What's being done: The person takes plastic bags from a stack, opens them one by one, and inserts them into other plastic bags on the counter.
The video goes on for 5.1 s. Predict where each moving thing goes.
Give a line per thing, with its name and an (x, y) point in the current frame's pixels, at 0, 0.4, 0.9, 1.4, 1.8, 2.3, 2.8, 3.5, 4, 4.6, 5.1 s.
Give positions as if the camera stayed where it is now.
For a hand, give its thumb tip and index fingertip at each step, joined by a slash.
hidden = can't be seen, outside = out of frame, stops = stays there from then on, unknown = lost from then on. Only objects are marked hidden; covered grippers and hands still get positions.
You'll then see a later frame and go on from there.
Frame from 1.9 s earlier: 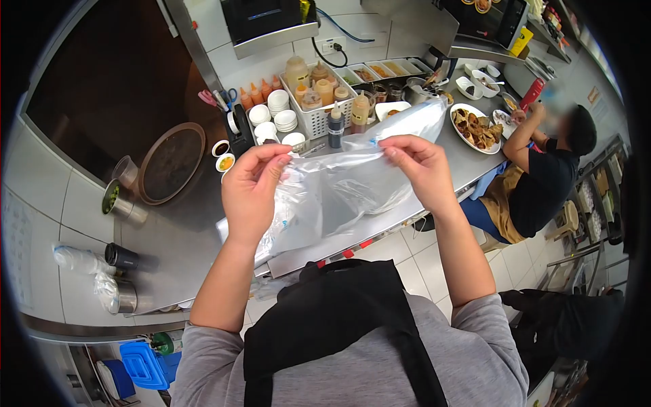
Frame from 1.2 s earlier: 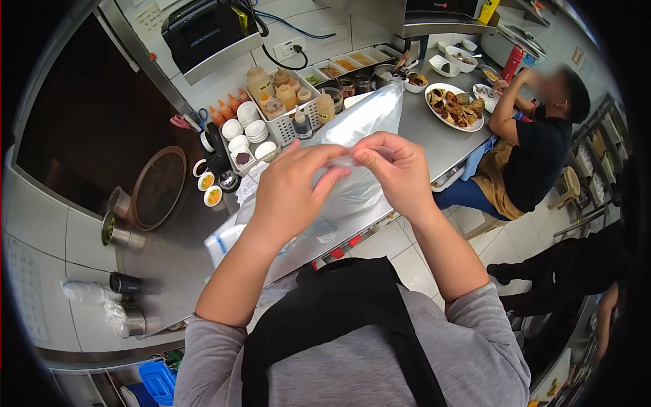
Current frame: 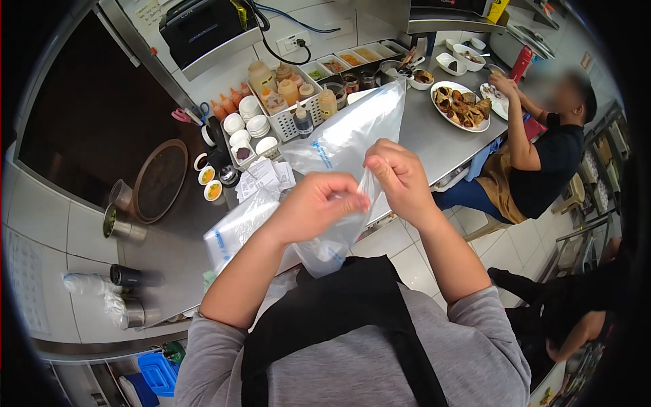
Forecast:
clear plastic bag with blue print: (336, 232) (360, 193) (377, 175) (369, 173) (378, 166) (358, 122) (359, 139) (357, 152) (363, 159) (355, 144) (358, 141)
left hand: (363, 192)/(363, 191) (316, 169)/(308, 187) (323, 158)/(334, 158) (324, 158)/(326, 159) (329, 183)/(342, 162) (323, 138)/(323, 119) (314, 162)/(325, 152) (320, 177)/(326, 169) (329, 207)/(323, 196) (315, 176)/(323, 177) (326, 171)/(331, 175)
right hand: (365, 159)/(372, 168) (404, 136)/(391, 136) (417, 138)/(403, 128) (409, 145)/(400, 135) (427, 109)/(430, 104) (374, 88)/(365, 96) (383, 126)/(376, 127) (377, 150)/(376, 150) (394, 174)/(388, 171) (382, 156)/(381, 153) (373, 150)/(370, 151)

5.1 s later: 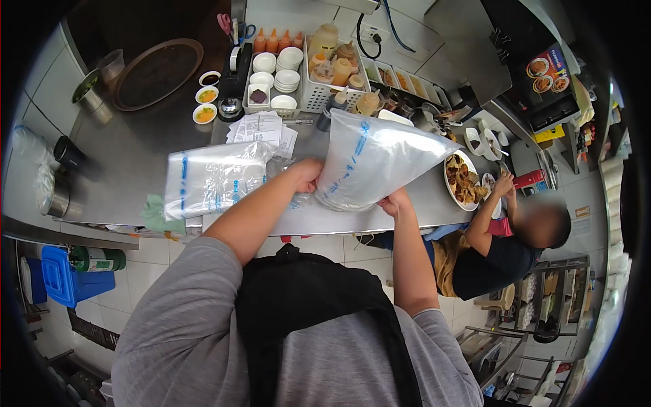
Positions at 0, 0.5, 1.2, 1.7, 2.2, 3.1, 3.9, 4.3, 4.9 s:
clear plastic bag with blue print: (376, 158) (378, 169) (368, 172) stops
clear plastic bag with blue print: hidden hidden hidden hidden (190, 186) (169, 170) (160, 163) (157, 173) (132, 179)
flat stack of plastic bags: (217, 179) (217, 179) (217, 179) (217, 179) (210, 180) (187, 180) (200, 186) (209, 181) (209, 181)
left hand: (328, 163)/(331, 170) (318, 183)/(315, 178) (170, 200)/(160, 180) (154, 213)/(154, 206) (166, 183)/(167, 174) (145, 158)/(145, 140) (93, 123)/(99, 119) (134, 158)/(139, 148) (98, 136)/(96, 134)
right hand: (380, 172)/(377, 171) (373, 199)/(379, 196) (316, 238)/(318, 234) (166, 220)/(161, 213) (183, 198)/(181, 177) (196, 164)/(197, 151) (205, 161)/(208, 144) (169, 184)/(166, 174) (136, 225)/(137, 184)

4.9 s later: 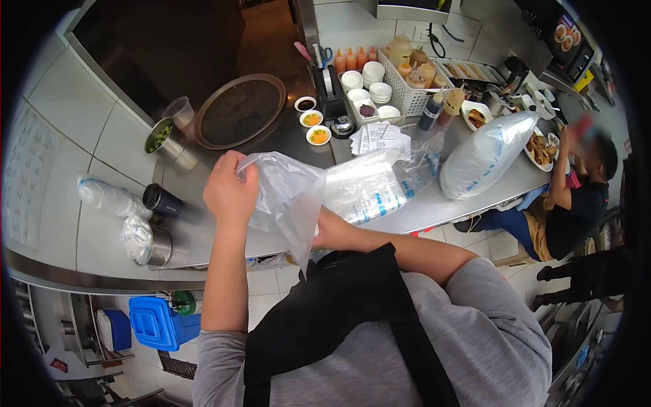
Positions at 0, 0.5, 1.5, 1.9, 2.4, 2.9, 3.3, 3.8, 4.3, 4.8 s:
clear plastic bag with blue print: (288, 201) (353, 176) (530, 227) (549, 217) (532, 194) (531, 215) (538, 209) (547, 213) (512, 188) (523, 136)
left hand: (250, 160)/(244, 159) (301, 151)/(294, 153) (555, 222)/(560, 200) (564, 187)/(568, 177) (547, 170)/(545, 164) (562, 198)/(555, 197) (530, 200)/(529, 190) (572, 195)/(566, 200) (511, 157)/(514, 144) (508, 136)/(518, 135)
right hand: (299, 247)/(292, 206) (405, 190)/(391, 191) (552, 214)/(551, 212) (572, 181)/(569, 180) (554, 163)/(549, 171) (556, 165)/(548, 168) (574, 192)/(560, 202) (545, 173)/(536, 166) (529, 214)/(522, 203) (551, 115)/(545, 105)

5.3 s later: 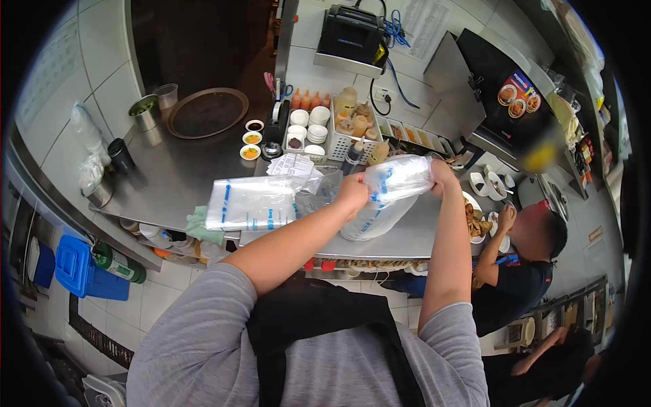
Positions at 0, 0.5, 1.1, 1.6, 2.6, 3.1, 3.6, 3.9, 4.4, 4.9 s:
clear plastic bag with blue print: (399, 179) (394, 188) (397, 189) (383, 192) (364, 189) (371, 192) (370, 188) (371, 189) (373, 194) (376, 200)
left hand: (366, 180)/(376, 177) (355, 189)/(360, 183) (351, 171)/(348, 160) (341, 213)/(338, 204) (329, 224)/(329, 215) (335, 237)/(334, 218) (339, 192)/(337, 185) (341, 187)/(342, 183) (355, 174)/(355, 174) (367, 188)/(369, 190)
right hand: (424, 161)/(416, 159) (414, 182)/(405, 178) (421, 208)/(413, 202) (409, 195)/(400, 190) (382, 206)/(378, 206) (388, 221)/(386, 220) (397, 211)/(391, 214) (396, 209)/(386, 208) (393, 203)/(387, 198) (385, 207)/(381, 207)

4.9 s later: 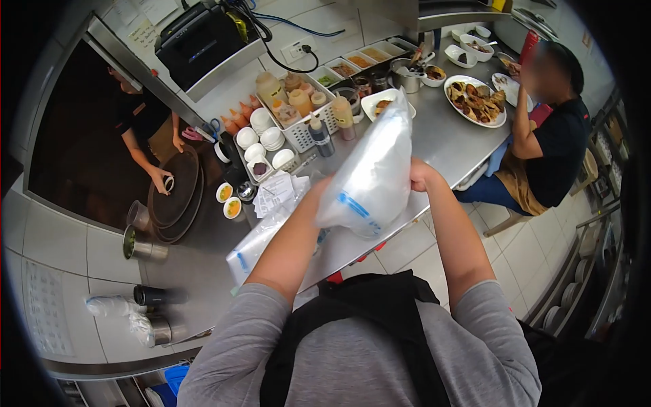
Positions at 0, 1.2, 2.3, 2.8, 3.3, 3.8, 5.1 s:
clear plastic bag with blue print: (371, 173) (357, 181) (363, 172) stops
clear plastic bag with blue print: hidden hidden hidden (246, 274) (185, 307) (230, 287) (269, 284)
flat stack of plastic bags: (254, 249) (254, 249) (254, 249) (265, 257) (258, 251) (247, 257) (247, 257)
right hand: (388, 165)/(385, 165) (396, 180)/(388, 176) (280, 281)/(276, 277) (260, 297)/(244, 278) (264, 289)/(246, 264) (254, 263)/(250, 258) (279, 273)/(282, 269)

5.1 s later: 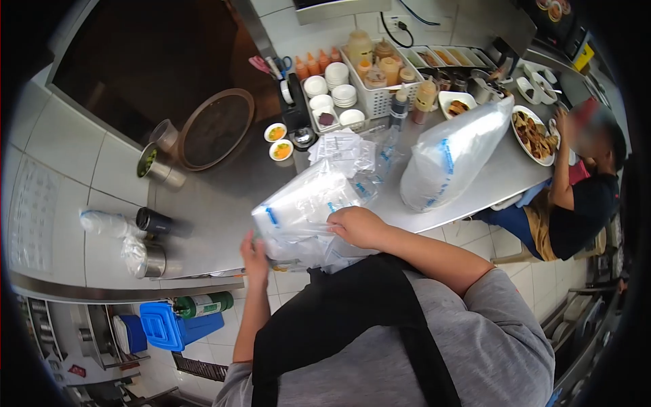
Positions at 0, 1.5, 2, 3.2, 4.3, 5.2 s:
clear plastic bag with blue print: (315, 239) (356, 237) (370, 240) (522, 227) (489, 213) (465, 133)
green cloth: hidden (361, 209) (374, 220) stops
left hand: (260, 237)/(257, 228) (340, 224)/(341, 215) (361, 222)/(354, 211) (487, 241)/(481, 221) (465, 183)/(474, 168) (426, 149)/(435, 146)
right hand: (332, 229)/(334, 226) (378, 215)/(376, 210) (375, 215)/(374, 198) (559, 167)/(543, 173) (517, 180)/(499, 173) (473, 104)/(464, 106)

